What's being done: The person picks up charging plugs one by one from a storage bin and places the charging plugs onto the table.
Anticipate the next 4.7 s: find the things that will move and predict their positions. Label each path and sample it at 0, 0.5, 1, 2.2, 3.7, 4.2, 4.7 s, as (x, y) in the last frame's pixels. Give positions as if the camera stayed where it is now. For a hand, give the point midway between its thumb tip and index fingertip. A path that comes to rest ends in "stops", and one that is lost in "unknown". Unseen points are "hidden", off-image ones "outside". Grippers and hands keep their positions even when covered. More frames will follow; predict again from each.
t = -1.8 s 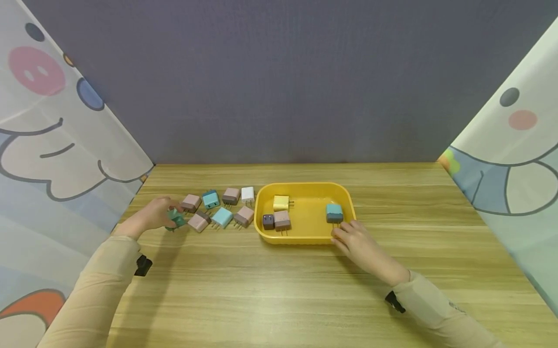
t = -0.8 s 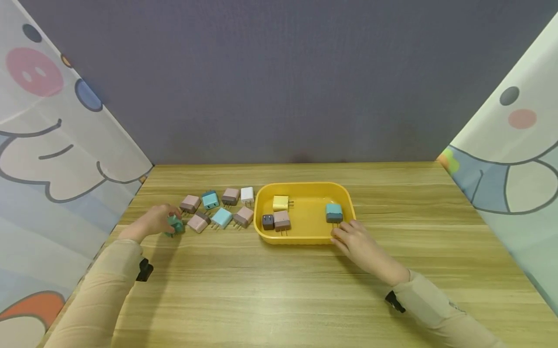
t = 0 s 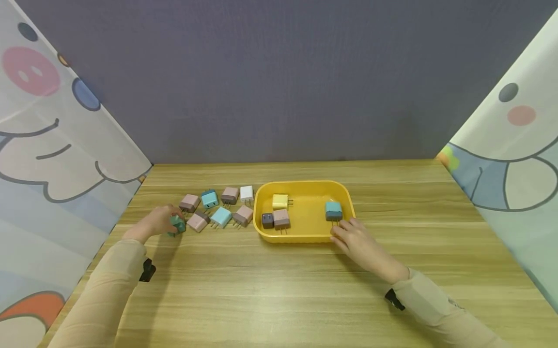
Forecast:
left hand: (174, 229) (174, 229) (179, 216) (227, 198) (282, 191) (305, 193) (318, 195)

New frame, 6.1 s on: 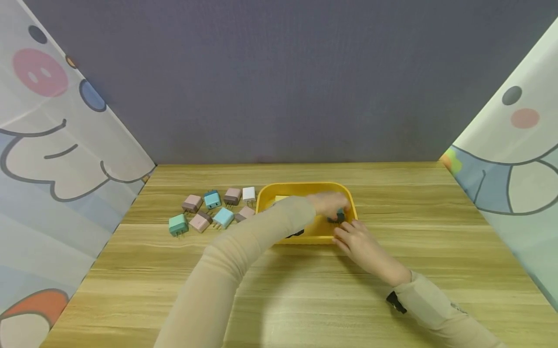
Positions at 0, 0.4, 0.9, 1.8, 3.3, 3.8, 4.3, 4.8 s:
teal blue charging plug: (337, 216) (337, 216) (338, 216) (336, 213) (315, 209) (307, 215) (292, 216) (277, 218)
left hand: (344, 219) (342, 222) (341, 221) (339, 218) (318, 215) (310, 221) (294, 223) (278, 226)

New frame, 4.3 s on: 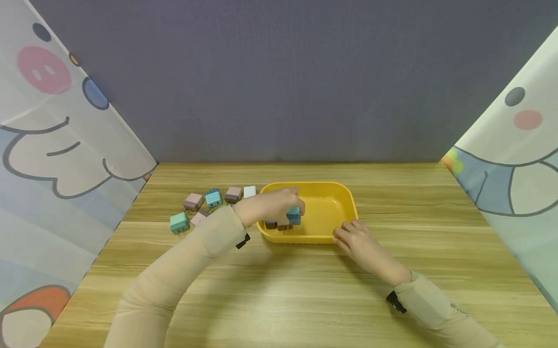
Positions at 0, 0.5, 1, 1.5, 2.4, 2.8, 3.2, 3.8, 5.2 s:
teal blue charging plug: (293, 216) (278, 216) (265, 218) (253, 221) (244, 234) stops
left hand: (295, 222) (279, 225) (266, 227) (253, 228) (244, 244) (243, 247) (242, 248) (243, 248) (247, 242)

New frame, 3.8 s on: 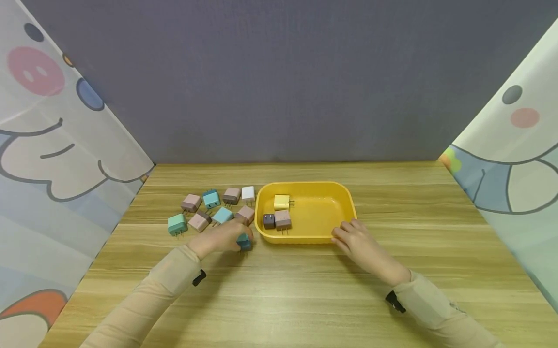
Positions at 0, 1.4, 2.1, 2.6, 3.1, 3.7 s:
left hand: (241, 249) (246, 243) (250, 229) (258, 218) (269, 216) unknown

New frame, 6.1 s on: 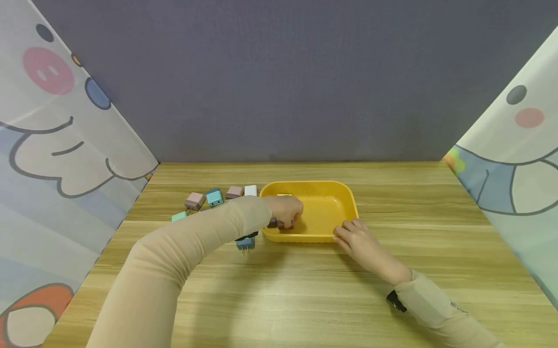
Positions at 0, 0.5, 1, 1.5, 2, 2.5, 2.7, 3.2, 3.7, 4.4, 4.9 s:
dusty pink charging plug: (286, 223) (288, 221) (283, 220) (274, 220) (261, 221) (245, 224) (239, 225) (229, 230) (224, 236) stops
left hand: (290, 227) (292, 223) (288, 222) (276, 223) (261, 224) (244, 230) (239, 232) (227, 236) (221, 241) (220, 246) (219, 247)

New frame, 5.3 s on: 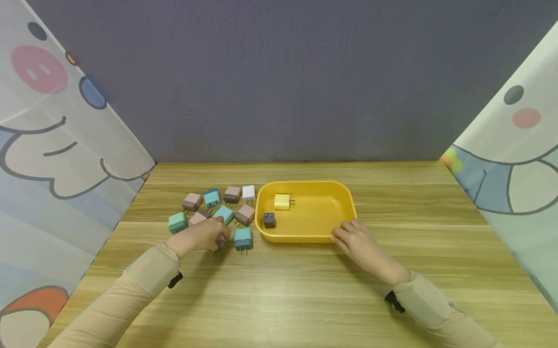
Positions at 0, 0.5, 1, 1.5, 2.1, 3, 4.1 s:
left hand: (216, 248) (216, 249) (216, 248) (221, 239) (233, 224) (256, 205) (287, 203)

